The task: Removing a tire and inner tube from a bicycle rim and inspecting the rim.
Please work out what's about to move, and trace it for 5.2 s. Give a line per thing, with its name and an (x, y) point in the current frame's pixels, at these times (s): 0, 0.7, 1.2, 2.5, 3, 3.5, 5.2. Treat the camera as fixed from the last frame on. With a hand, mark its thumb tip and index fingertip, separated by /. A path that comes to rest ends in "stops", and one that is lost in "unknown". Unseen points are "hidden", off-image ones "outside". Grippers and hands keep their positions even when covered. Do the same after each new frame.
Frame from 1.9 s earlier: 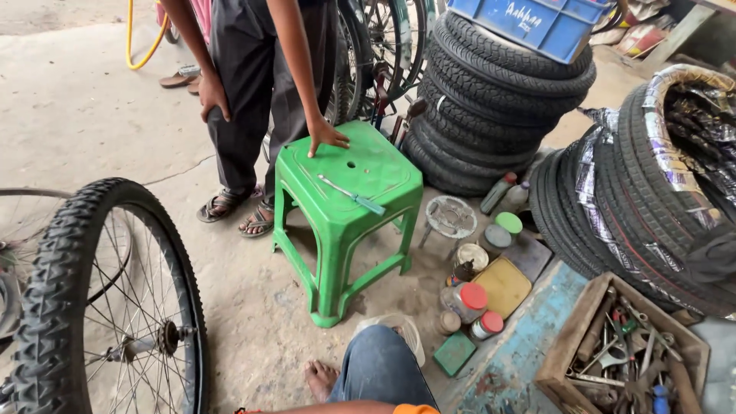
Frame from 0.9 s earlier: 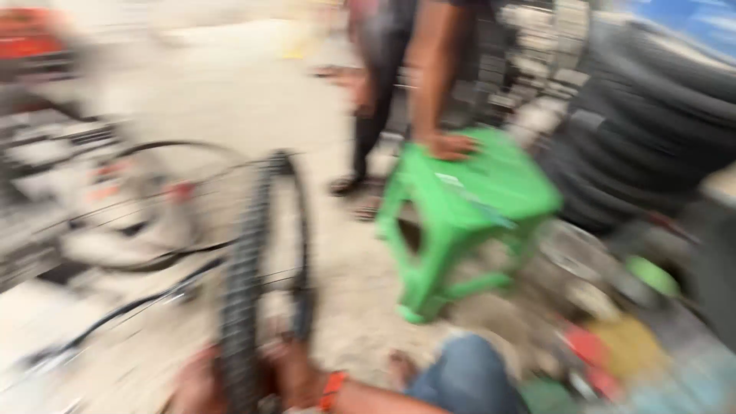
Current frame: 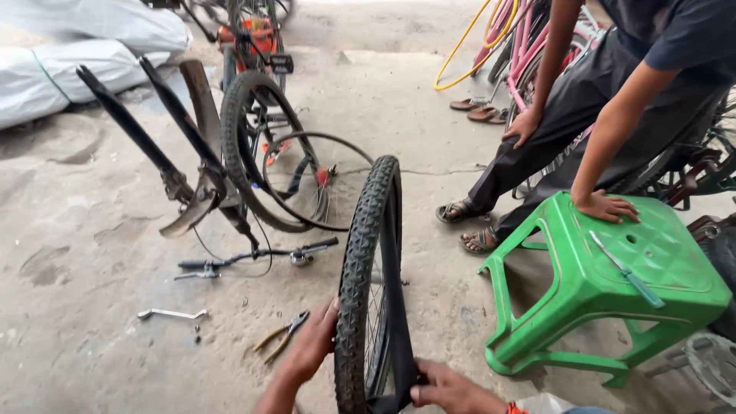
knobby black bicycle tire: (362, 270) (362, 270) (365, 270) (352, 267) (430, 275) (372, 321) (211, 279)
spoked bicycle wheel rim: (377, 299) (379, 302) (379, 306) (370, 310) (409, 341) (380, 349) (202, 300)
black inner tube: (398, 316) (400, 308) (398, 307) hidden (385, 288) (434, 322) hidden
left hand: (334, 301)/(340, 315) (335, 298)/(363, 307) (341, 307)/(361, 325) (316, 282)/(319, 301) (402, 317)/(372, 294) (327, 328)/(311, 271) (284, 295)/(272, 279)
right hand: (414, 399)/(394, 367) (392, 364)/(410, 350) (397, 384)/(397, 343) unknown

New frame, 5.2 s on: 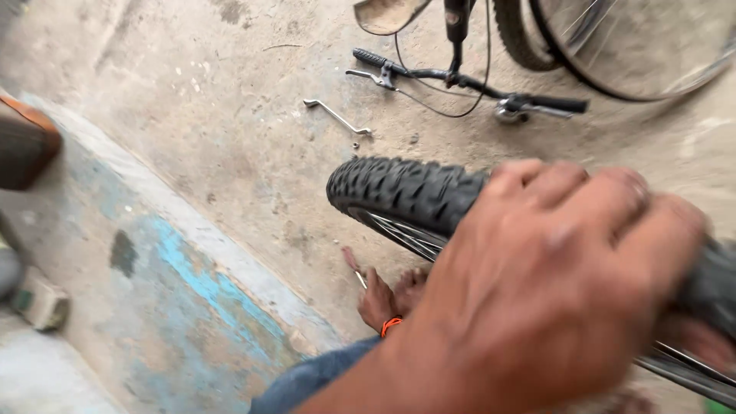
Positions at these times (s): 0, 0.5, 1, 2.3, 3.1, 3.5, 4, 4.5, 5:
knobby black bicycle tire: (443, 198) (535, 235) outside outside outside outside outside (676, 410) outside
spoked bicycle wheel rim: (414, 239) outside outside outside outside outside outside outside outside
black inner tube: hidden (483, 296) outside outside outside outside outside outside outside
red-handled screwdriver: (355, 268) (422, 339) outside outside outside outside outside hidden hidden
left hand: (686, 383)/(613, 279) outside outside/(727, 344) outside outside outside outside outside outside

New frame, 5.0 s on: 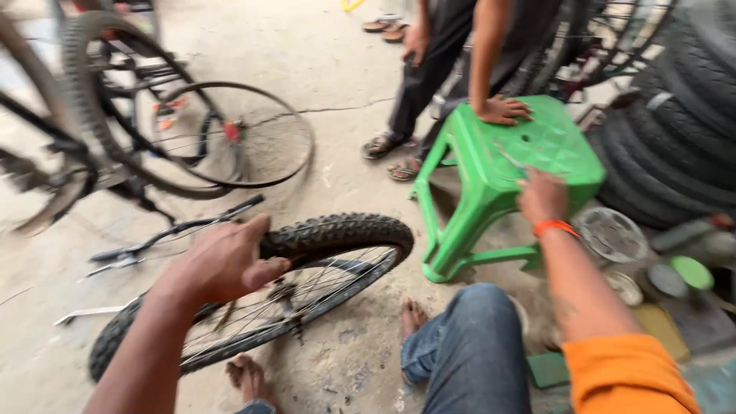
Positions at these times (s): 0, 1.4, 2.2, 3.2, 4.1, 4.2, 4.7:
knobby black bicycle tire: (270, 245) (269, 243) (274, 240) (242, 244) (243, 236) (247, 239) (242, 248)
spoked bicycle wheel rim: (284, 301) (274, 301) (278, 291) (276, 290) (266, 287) (264, 292) (258, 296)
black inner tube: (333, 266) (325, 270) (335, 269) (173, 316) (165, 329) (240, 302) (286, 273)
red-handled screwdriver: hidden (302, 318) (306, 315) (300, 301) (290, 298) (287, 309) (273, 324)
green-handled screwdriver: (520, 168) (363, 253) (351, 247) (315, 250) (299, 237) (298, 238) (297, 254)
left hand: (282, 262)/(257, 248) (300, 287)/(257, 240) (309, 268)/(300, 234) (277, 232)/(285, 216) (268, 230)/(266, 213) (269, 251)/(262, 212) (279, 305)/(225, 236)
right hand: (524, 183)/(531, 174) (386, 276)/(365, 250) (372, 257)/(362, 246) (330, 280)/(323, 257) (311, 255)/(311, 249) (321, 259)/(313, 252) (323, 270)/(312, 266)

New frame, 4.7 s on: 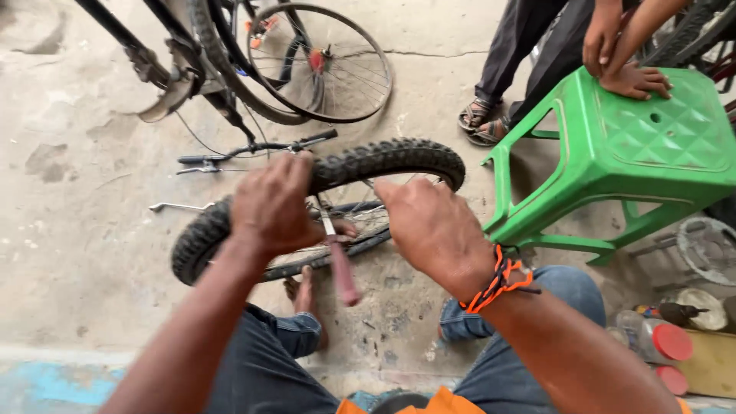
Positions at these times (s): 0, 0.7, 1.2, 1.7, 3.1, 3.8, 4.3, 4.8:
knobby black bicycle tire: (320, 175) (323, 182) (314, 198) (346, 190) (344, 169) (348, 188) (279, 222) (329, 203)
spoked bicycle wheel rim: (328, 224) (331, 239) (344, 247) (351, 244) (348, 231) (357, 237) (354, 246) (336, 253)
black inner tube: (357, 208) (355, 227) (390, 235) (386, 237) (370, 223) (385, 224) (398, 237) (365, 234)
red-handled screwdriver: (337, 253) (340, 159) (402, 180) (414, 216) (389, 209) hidden hidden hidden
green-handled screwdriver: (377, 189) (371, 220) (440, 317) stops
left hand: (346, 237)/(305, 160) (337, 189)/(310, 169) (396, 219)/(389, 129) (360, 218)/(335, 194) (346, 182)/(329, 178) (360, 208)/(339, 188) (391, 179)/(386, 168) (377, 198)/(355, 177)
right hand: (401, 209)/(389, 204) (395, 246)/(391, 214) (411, 187)/(430, 161) (443, 225)/(425, 202) (400, 240)/(391, 204) (408, 178)/(409, 165) (380, 208)/(390, 175) (434, 314)/(461, 242)

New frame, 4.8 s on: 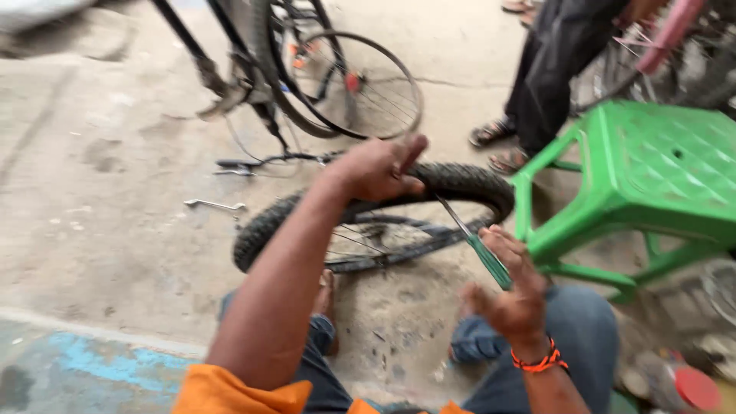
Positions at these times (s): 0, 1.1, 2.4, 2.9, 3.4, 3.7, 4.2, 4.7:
knobby black bicycle tire: (374, 190) (375, 202) (392, 203) (395, 202) (395, 205) (402, 202) (415, 211) (416, 209)
spoked bicycle wheel rim: (374, 236) (370, 244) (386, 240) (387, 239) (390, 239) stops
black inner tube: (403, 222) (413, 242) hidden hidden hidden hidden hidden hidden
red-handled screwdriver: hidden (395, 143) (387, 161) (390, 160) (396, 164) (394, 161) (388, 164) (387, 166)
green-handled screwdriver: (475, 241) (415, 150) (513, 233) (509, 224) (511, 222) (483, 226) (509, 234) (493, 230)
left hand: (418, 189)/(399, 170) (403, 166)/(396, 171) (415, 184)/(383, 200) (418, 189)/(405, 195) (421, 195)/(409, 198) (411, 212)/(403, 201) (408, 215)/(405, 214) (408, 218)/(402, 218)
right hand: (462, 296)/(494, 233) (423, 75)/(425, 100) (520, 285)/(510, 256) (521, 277)/(508, 248) (525, 276)/(510, 248) (470, 295)/(477, 253) (516, 296)/(505, 258) (481, 291)/(483, 260)

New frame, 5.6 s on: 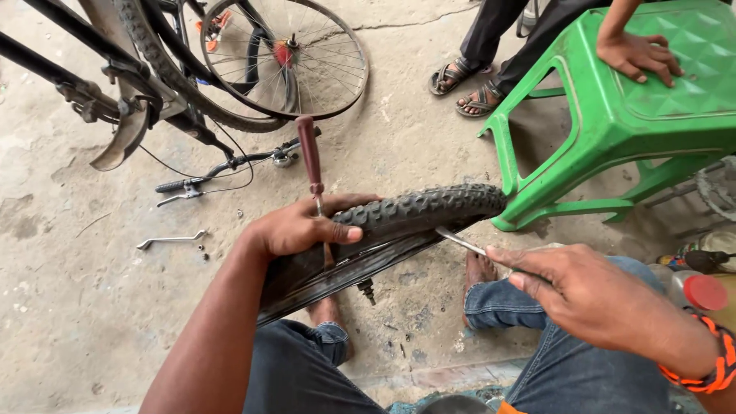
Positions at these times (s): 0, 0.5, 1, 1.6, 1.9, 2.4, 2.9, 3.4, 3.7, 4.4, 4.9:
knobby black bicycle tire: (374, 219) (370, 224) (373, 226) (375, 221) (373, 216) (352, 213) (370, 225) (362, 214) (364, 211) (349, 215) (338, 162)
spoked bicycle wheel rim: (359, 267) (361, 265) (363, 273) (365, 268) (358, 266) (346, 267) (355, 268) (355, 259) (358, 261) (343, 271) (341, 282)
red-handled screwdriver: (315, 182) (307, 186) (315, 185) (309, 192) (308, 190) (278, 189) (279, 199) (263, 198) (270, 193) (247, 203) (209, 173)
green-handled screwdriver: (483, 252) (465, 252) (463, 260) (496, 252) (460, 262) (463, 239) (504, 237) (486, 238) (474, 234) (472, 241) (506, 230)
left hand: (361, 237)/(375, 198) (349, 244)/(367, 222) (357, 238)/(371, 214) (351, 246)/(365, 205) (346, 238)/(358, 204) (328, 244)/(323, 209) (328, 250)/(328, 216) (322, 247)/(315, 213) (325, 243)/(311, 208) (296, 252)/(284, 215) (270, 210)/(246, 188)
right hand: (512, 282)/(493, 250) (492, 295)/(473, 259) (470, 289)/(466, 256) (516, 276)/(497, 246) (461, 275)/(463, 253) (467, 265)/(463, 234) (508, 251)/(485, 226) (494, 255)/(479, 224) (477, 253)/(474, 222) (468, 255)/(466, 226) (522, 252)/(518, 238)

